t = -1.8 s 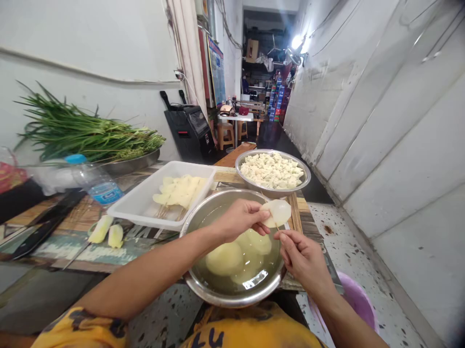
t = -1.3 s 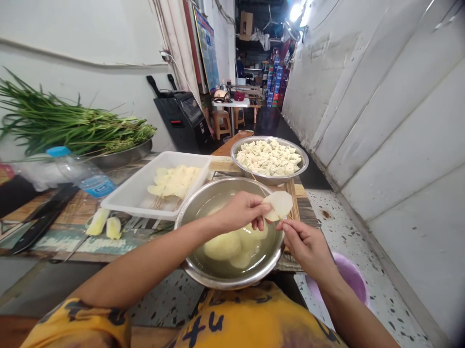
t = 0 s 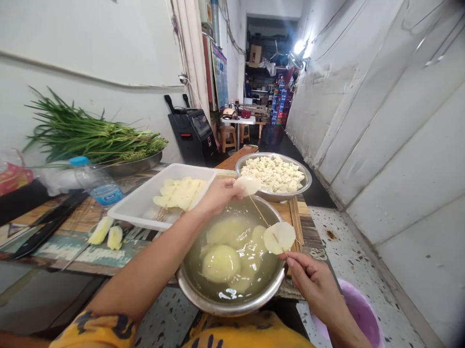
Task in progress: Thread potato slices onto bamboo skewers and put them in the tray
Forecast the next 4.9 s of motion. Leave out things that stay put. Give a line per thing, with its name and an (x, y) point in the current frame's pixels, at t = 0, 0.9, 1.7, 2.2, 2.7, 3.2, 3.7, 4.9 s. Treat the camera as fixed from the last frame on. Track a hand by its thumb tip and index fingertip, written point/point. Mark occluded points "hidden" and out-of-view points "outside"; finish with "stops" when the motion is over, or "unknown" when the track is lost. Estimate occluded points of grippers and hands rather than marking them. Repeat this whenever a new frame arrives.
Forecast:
potato slice: (247, 186) (253, 189) (250, 189) (253, 190) (252, 188) (254, 188) (256, 189) (262, 192)
left hand: (248, 187)/(245, 187) (252, 191)/(250, 191) (246, 187)/(249, 186) (253, 184)/(252, 186) (247, 187)/(250, 186) (249, 187)/(254, 188) (255, 188)/(256, 190) (260, 194)/(263, 198)
right hand: (287, 261)/(276, 260) (286, 257)/(276, 257) (289, 258)/(277, 253) (296, 264)/(285, 270) (295, 260)/(285, 253) (294, 258)/(287, 266) (290, 264)/(282, 263) (289, 260)/(281, 260)

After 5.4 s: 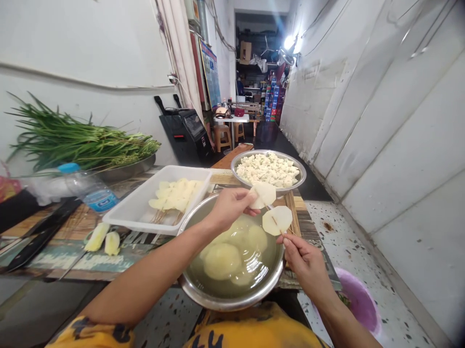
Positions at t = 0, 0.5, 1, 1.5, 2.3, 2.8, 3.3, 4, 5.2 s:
bamboo skewer: (270, 213) (272, 215) (274, 213) (272, 211) (271, 212) (272, 213) (287, 192) (269, 229) (267, 226)
potato slice: (277, 220) (277, 219) (279, 217) (282, 220) (279, 215) (277, 216) (299, 214) (279, 241) (279, 239)
potato slice: (262, 195) (268, 202) (271, 200) (263, 193) (261, 194) (265, 195) (288, 188) (264, 218) (263, 219)
potato slice: hidden hidden hidden hidden hidden hidden hidden (238, 200) (243, 187)
left hand: (261, 195)/(261, 200) (266, 202)/(265, 210) (267, 198)/(266, 205) (260, 193)/(260, 198) stops
right hand: (284, 242)/(276, 241) (285, 239)/(275, 238) (289, 237)/(284, 246) (291, 241)/(280, 242) (286, 239)/(277, 237) (287, 234)/(281, 240) (310, 237)/(301, 240) (290, 261)/(283, 267) (288, 258)/(279, 262)

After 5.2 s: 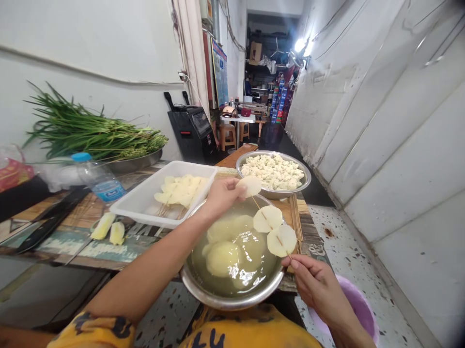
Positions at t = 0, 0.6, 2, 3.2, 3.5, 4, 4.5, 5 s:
potato slice: (282, 241) (279, 236) (284, 233) (282, 235) (283, 234) (280, 234) (280, 235) (284, 230)
potato slice: (267, 219) (266, 215) (271, 213) (270, 212) stops
potato slice: (249, 187) (250, 188) (255, 189) (258, 190) (260, 191) (259, 190) (260, 192) (259, 188)
left hand: (250, 187)/(248, 186) (249, 189)/(250, 187) (253, 189)/(255, 192) (251, 189)/(255, 193) (252, 189)/(254, 193) (252, 189)/(254, 192) (252, 191)/(255, 193) (250, 186)/(252, 179)
right hand: (291, 260)/(282, 264) (287, 259)/(278, 260) (291, 254)/(283, 254) (291, 254)/(282, 258) (294, 253)/(287, 259) (290, 255)/(283, 259) (292, 254)/(285, 260) (291, 253)/(282, 250)

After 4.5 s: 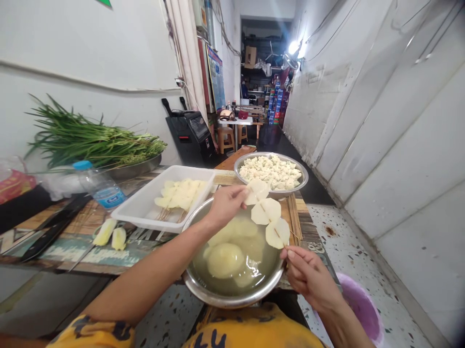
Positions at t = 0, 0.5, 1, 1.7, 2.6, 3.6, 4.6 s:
bamboo skewer: (270, 220) (271, 218) (270, 218) (272, 210) (268, 212) (272, 212) (273, 216)
potato slice: (278, 233) (281, 228) (279, 231) (278, 216) (277, 222) (282, 223) (282, 228)
potato slice: (266, 211) (268, 208) (266, 211) (266, 197) (261, 197) (268, 203) (268, 206)
potato slice: (256, 192) (255, 188) (254, 191) (257, 180) (249, 181) (252, 182) (255, 184)
left hand: (249, 191)/(252, 193) (247, 186)/(249, 180) (249, 185)/(249, 183) (274, 214)/(278, 217) (260, 191)/(265, 196) (251, 183)/(254, 189) (253, 186)/(250, 201)
right hand: (289, 251)/(283, 257) (288, 250)/(280, 248) (290, 248)/(281, 252) (286, 241)/(277, 241) (284, 244)/(277, 246) (293, 242)/(291, 251) (295, 249)/(291, 258)

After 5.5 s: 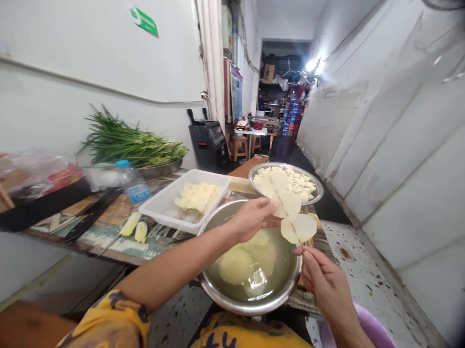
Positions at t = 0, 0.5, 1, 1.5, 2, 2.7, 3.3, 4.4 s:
bamboo skewer: (288, 216) (195, 178) hidden hidden hidden hidden hidden hidden
bamboo skewer: hidden hidden hidden (311, 228) (330, 246) (282, 242) (285, 236) (288, 237)
potato slice: (298, 228) (192, 183) hidden hidden hidden hidden hidden hidden
potato slice: (285, 203) (199, 172) hidden hidden hidden hidden hidden hidden
potato slice: (275, 184) (199, 160) hidden hidden hidden hidden hidden hidden
potato slice: hidden hidden hidden hidden (262, 216) (264, 201) (267, 200) (268, 202)
left hand: (282, 204)/(284, 207) (202, 171)/(199, 173) (212, 184)/(206, 183) (265, 245)/(264, 239) (266, 213)/(263, 218) (267, 202)/(268, 203) (269, 205)/(267, 204) (268, 207)/(265, 212)
right hand: (303, 253)/(293, 252) (326, 253)/(320, 250) (312, 239)/(314, 236) (311, 236)/(312, 235) (331, 262)/(336, 269) (304, 277)/(294, 258) (296, 256)/(284, 244) (295, 247)/(284, 246)

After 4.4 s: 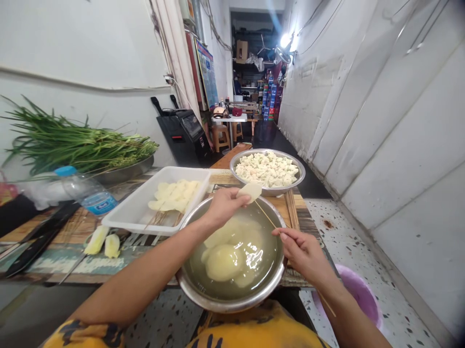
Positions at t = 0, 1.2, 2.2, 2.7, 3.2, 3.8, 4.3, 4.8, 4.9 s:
bamboo skewer: (273, 224) (275, 229) (276, 229) (279, 228) (277, 229) (276, 231) (279, 233) (285, 219) (284, 218)
potato slice: (250, 192) (255, 193) (252, 194) (253, 193) (258, 198) (261, 198) (256, 195) (284, 208) (283, 210)
left hand: (251, 197)/(248, 203) (257, 198)/(255, 197) (248, 196)/(251, 195) (250, 198)/(253, 197) (257, 198)/(259, 202) (259, 201)/(260, 210) (258, 199)/(259, 205) (259, 255)/(262, 240) (253, 270)/(264, 253)
right hand: (280, 234)/(271, 234) (283, 245)/(272, 234) (284, 244)/(275, 236) (284, 232)/(280, 241) (281, 237)/(271, 236) (277, 235)/(271, 239) (285, 244)/(276, 248) (291, 232)/(284, 234) (291, 233)/(283, 235)

